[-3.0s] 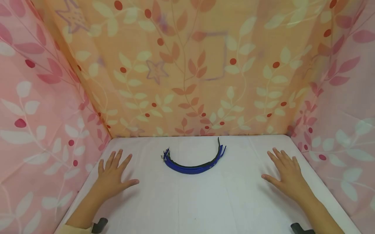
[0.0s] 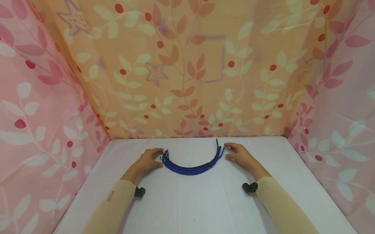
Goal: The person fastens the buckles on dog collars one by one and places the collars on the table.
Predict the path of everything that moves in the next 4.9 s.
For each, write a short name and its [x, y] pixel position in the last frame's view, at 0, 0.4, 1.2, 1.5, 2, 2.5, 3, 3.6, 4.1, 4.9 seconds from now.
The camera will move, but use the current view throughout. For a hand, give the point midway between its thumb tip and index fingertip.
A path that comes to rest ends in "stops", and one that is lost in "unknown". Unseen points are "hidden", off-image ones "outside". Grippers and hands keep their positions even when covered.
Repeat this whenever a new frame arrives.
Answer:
blue dog collar with metal buckle: [192, 173] [192, 174] [192, 182] [193, 185] [197, 187] [201, 184] [206, 184] [207, 188] [210, 188] [210, 202]
left hand: [162, 158] [161, 161] [159, 165] [158, 166] [157, 165] [159, 161] [165, 156] [181, 159] [198, 174] [205, 182]
right hand: [225, 151] [224, 153] [227, 160] [230, 162] [240, 165] [246, 161] [248, 153] [231, 160] [215, 178] [208, 185]

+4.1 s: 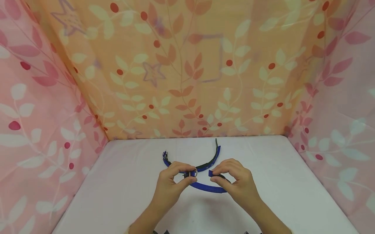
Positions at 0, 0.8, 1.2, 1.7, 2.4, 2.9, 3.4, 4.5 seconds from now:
blue dog collar with metal buckle: [207, 189] [207, 203] [201, 195] [202, 194] [205, 193] [205, 199] [197, 196] [204, 203]
left hand: [195, 175] [202, 183] [190, 172] [196, 176] [198, 177] [202, 182] [198, 178] [204, 182]
right hand: [212, 179] [205, 185] [209, 182] [207, 182] [208, 180] [205, 184] [205, 185] [208, 177]

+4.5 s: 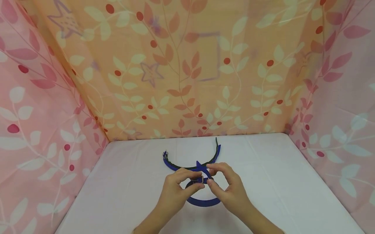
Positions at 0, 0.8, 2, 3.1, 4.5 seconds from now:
blue dog collar with metal buckle: [203, 203] [205, 215] [200, 212] [202, 203] [203, 196]
left hand: [203, 181] [203, 182] [201, 180] stops
right hand: [207, 176] [212, 182] [211, 183] [207, 183] [209, 177]

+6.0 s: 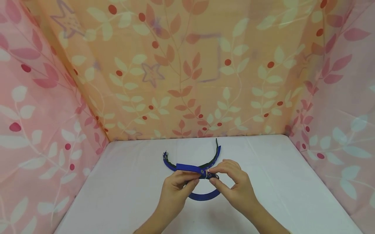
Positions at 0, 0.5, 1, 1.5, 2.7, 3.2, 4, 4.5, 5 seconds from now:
blue dog collar with metal buckle: [203, 197] [203, 193] [206, 198] [202, 204] [199, 199] [199, 201] [198, 204] [198, 194] [198, 186]
left hand: [200, 180] [200, 179] [203, 180] [200, 179] [200, 180] [200, 181] [201, 183] [197, 178] [189, 172]
right hand: [210, 177] [209, 176] [208, 177] [206, 180] [211, 178] [213, 181] [212, 185] [208, 180] [212, 182]

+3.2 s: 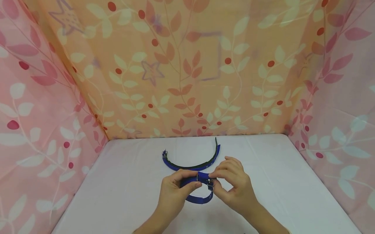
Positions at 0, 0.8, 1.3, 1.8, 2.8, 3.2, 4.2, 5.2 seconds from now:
blue dog collar with metal buckle: [198, 200] [198, 203] [198, 194] [198, 185] [201, 173] [203, 170] [203, 155] [175, 169]
left hand: [200, 180] [201, 182] [196, 177] [188, 171] [187, 164] [190, 169] [189, 167] [163, 182]
right hand: [213, 180] [212, 184] [208, 179] [211, 181] [215, 180] [215, 183] [215, 168] [186, 183]

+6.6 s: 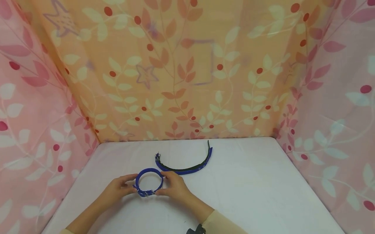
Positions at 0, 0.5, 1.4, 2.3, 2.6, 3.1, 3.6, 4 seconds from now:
left hand: [137, 184] [133, 186] [132, 189] [134, 178] [139, 174] [148, 168] [151, 163] [152, 159]
right hand: [156, 183] [152, 185] [153, 187] [168, 184] [177, 181] [190, 173] [205, 167] [213, 158]

